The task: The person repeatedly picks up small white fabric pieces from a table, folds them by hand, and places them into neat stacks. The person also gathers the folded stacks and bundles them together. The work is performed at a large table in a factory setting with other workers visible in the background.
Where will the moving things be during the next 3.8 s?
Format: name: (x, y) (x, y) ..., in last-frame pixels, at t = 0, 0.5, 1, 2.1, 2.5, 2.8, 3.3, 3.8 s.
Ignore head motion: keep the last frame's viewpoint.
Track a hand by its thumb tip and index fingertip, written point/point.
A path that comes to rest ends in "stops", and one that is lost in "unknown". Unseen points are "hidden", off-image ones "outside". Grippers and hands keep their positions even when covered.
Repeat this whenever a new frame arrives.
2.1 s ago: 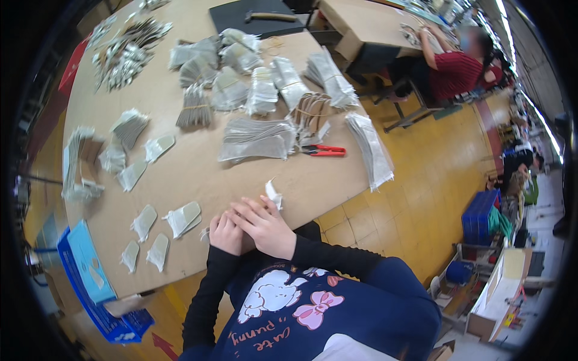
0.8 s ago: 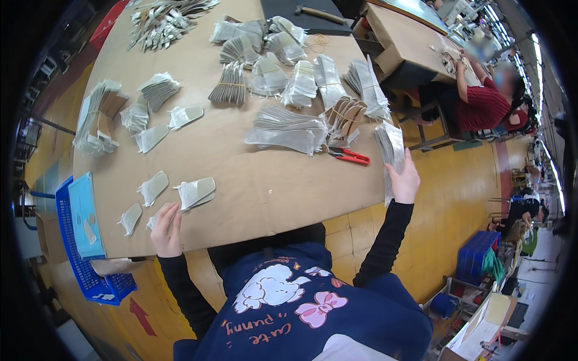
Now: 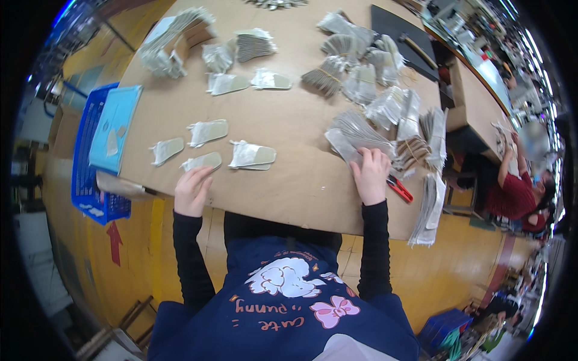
short white and beige fabric piece: (209, 132) (209, 132) (209, 132) (191, 123) (285, 212) (290, 185) stops
long white fabric piece: (349, 150) (324, 198) (328, 198) (323, 204) (347, 193) (343, 198) (316, 207) (315, 196)
left hand: (208, 180)/(210, 169) (191, 175)/(189, 166) (190, 179)/(187, 170) (197, 133)/(189, 116) (277, 218)/(292, 193) (284, 201)/(299, 178) (276, 218)/(282, 205) (283, 190)/(287, 180)
right hand: (354, 164)/(361, 152) (337, 200)/(335, 188) (326, 209)/(329, 185) (322, 215)/(325, 193) (341, 207)/(352, 186) (343, 207)/(347, 193) (319, 211)/(319, 198) (313, 198)/(311, 188)

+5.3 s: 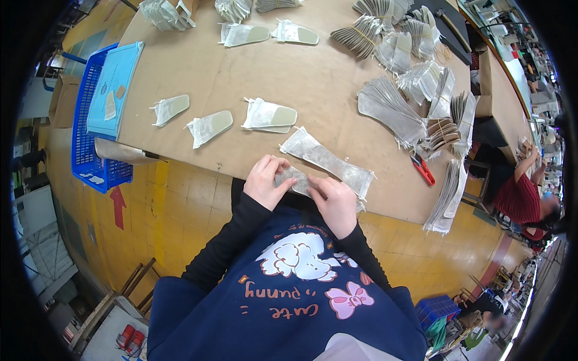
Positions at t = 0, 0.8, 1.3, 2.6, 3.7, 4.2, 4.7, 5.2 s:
stack of long joined fabric pieces: (446, 196) (446, 196) (446, 196) (443, 189) (441, 179) (435, 174) (443, 183) (442, 181)
short white and beige fabric piece: (305, 147) (321, 155) (339, 154) hidden hidden hidden hidden hidden
short white and beige fabric piece: (289, 178) (415, 157) (370, 183) hidden hidden hidden hidden hidden
long white fabric piece: (343, 170) (354, 153) (368, 142) (447, 182) hidden hidden hidden hidden
long white fabric piece: (318, 190) (396, 196) (366, 174) hidden hidden hidden hidden hidden
left hand: (291, 179)/(287, 166) (322, 160)/(329, 147) (325, 163)/(334, 148) outside outside/(439, 348) (315, 341)/(365, 338) (295, 250)/(328, 232) (293, 225)/(316, 201)
right hand: (311, 190)/(312, 179) (393, 189)/(396, 168) (345, 175)/(382, 161) (445, 195)/(460, 189) (425, 185)/(446, 182) (423, 179)/(445, 176) (431, 187)/(452, 192) (431, 182)/(455, 188)

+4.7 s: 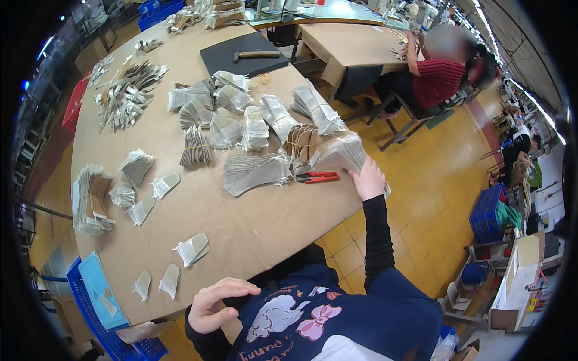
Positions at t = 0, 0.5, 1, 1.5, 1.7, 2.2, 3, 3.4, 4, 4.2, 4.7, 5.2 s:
stack of long joined fabric pieces: (354, 161) (352, 160) (347, 161) (250, 229) (258, 236) (129, 265) (120, 248) (118, 243) (116, 242) (113, 248) stops
left hand: (236, 315)/(245, 293) (237, 302)/(239, 279) (243, 289)/(245, 270) (269, 269)/(260, 246) (256, 259)/(243, 231) (143, 278)/(123, 267) (127, 258)/(113, 247) (124, 251)/(112, 237) (115, 249)/(100, 236) (121, 265)/(101, 251) (144, 294)/(131, 291) (155, 291)/(141, 280)
right hand: (350, 173)/(369, 156) (346, 171)/(368, 150) (344, 170)/(361, 151) (273, 232)/(253, 211) (269, 243)/(246, 235) (240, 240)/(224, 229) (244, 258)/(235, 255) (243, 257)/(235, 254) (242, 257)/(235, 254) (241, 257)/(234, 254) (242, 258)/(233, 256) (261, 194)/(253, 188)

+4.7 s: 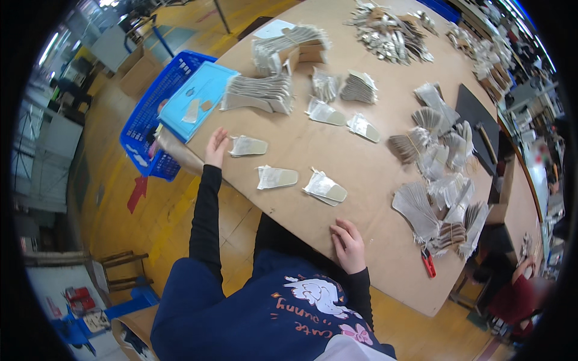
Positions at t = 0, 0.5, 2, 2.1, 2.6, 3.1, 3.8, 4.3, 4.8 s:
short white and beige fabric piece: (364, 128) (364, 128) (364, 128) (364, 128) (362, 130) (363, 189) (341, 229) stops
long white fabric piece: hidden hidden (365, 228) (366, 227) (365, 225) (369, 229) (359, 246) (323, 244) (321, 246)
short white and beige fabric piece: (248, 146) (248, 145) (287, 142) (301, 143) stops
left hand: (227, 143)/(220, 128) (237, 153)/(240, 134) (277, 156)/(279, 138) (292, 152)/(296, 136) (354, 139)/(366, 123) (348, 195)/(361, 174) (302, 237)/(319, 232) (308, 227)/(316, 213) (311, 228)/(318, 210)
right hand: (335, 235)/(334, 227) (408, 229)/(411, 221) (363, 232)/(367, 216) (363, 230)/(367, 215) (362, 225)/(367, 214) (358, 232)/(373, 217) (357, 250)/(367, 237) (323, 252)/(328, 239) (321, 248)/(327, 236)

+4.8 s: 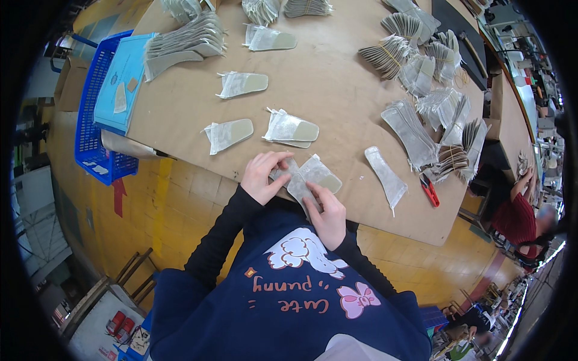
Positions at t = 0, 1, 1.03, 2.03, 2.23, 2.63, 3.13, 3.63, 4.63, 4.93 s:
short white and beige fabric piece: (322, 174) (321, 179) (321, 179) (338, 159) (389, 139) (347, 140) (330, 151) (330, 144) hidden hidden
short white and beige fabric piece: (286, 175) (299, 193) (299, 193) (288, 164) (285, 165) (322, 134) (314, 183) hidden hidden hidden
long white fabric piece: (304, 196) (321, 219) (321, 219) (323, 216) (320, 214) (329, 166) (335, 186) (282, 138) hidden hidden
long white fabric piece: (387, 178) (341, 197) (341, 197) (359, 184) (395, 179) (345, 182) (344, 174) (292, 127) (189, 65) hidden
left hand: (288, 179)/(290, 156) (307, 182)/(314, 166) (309, 182)/(316, 165) (320, 199)/(329, 187) (312, 200)/(315, 193) (331, 169)/(332, 157) (311, 200)/(309, 180) (251, 137)/(261, 127) (178, 70)/(181, 60) (187, 63)/(186, 48)
right hand: (306, 199)/(309, 184) (348, 199)/(349, 192) (346, 200)/(347, 193) (363, 183)/(363, 174) (399, 184)/(404, 171) (349, 188)/(356, 169) (360, 191)/(359, 181) (384, 176)/(391, 165) (364, 169)/(364, 164) (363, 168)/(364, 164)

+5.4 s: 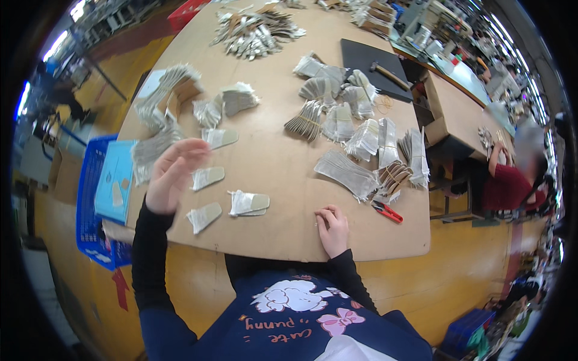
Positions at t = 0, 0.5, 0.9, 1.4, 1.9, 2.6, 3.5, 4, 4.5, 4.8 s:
short white and beige fabric piece: (208, 177) (208, 177) (208, 177) (208, 177) (208, 177) (208, 177) (274, 234) (284, 217) stops
long white fabric piece: hidden hidden hidden (339, 173) (307, 204) (304, 201) (336, 203) (313, 241) (308, 226) (307, 223)
long white fabric piece: hidden hidden hidden hidden hidden hidden (322, 193) (332, 200) stops
left hand: (180, 163)/(200, 150) (345, 311)/(368, 281) (290, 331)/(304, 320) (295, 249)/(296, 243) (300, 248)/(301, 243) (286, 241)/(292, 233) (272, 245)/(270, 222) (281, 229)/(282, 221) (276, 230)/(279, 223) (276, 230)/(279, 221)
right hand: (319, 217)/(319, 215) (316, 218)/(315, 214) (317, 218)/(316, 214) (333, 186)/(341, 172) (303, 210)/(301, 201) (305, 207)/(302, 195) (341, 210)/(344, 205) (320, 241)/(319, 236) (312, 223)/(310, 220) (310, 219)/(309, 217)

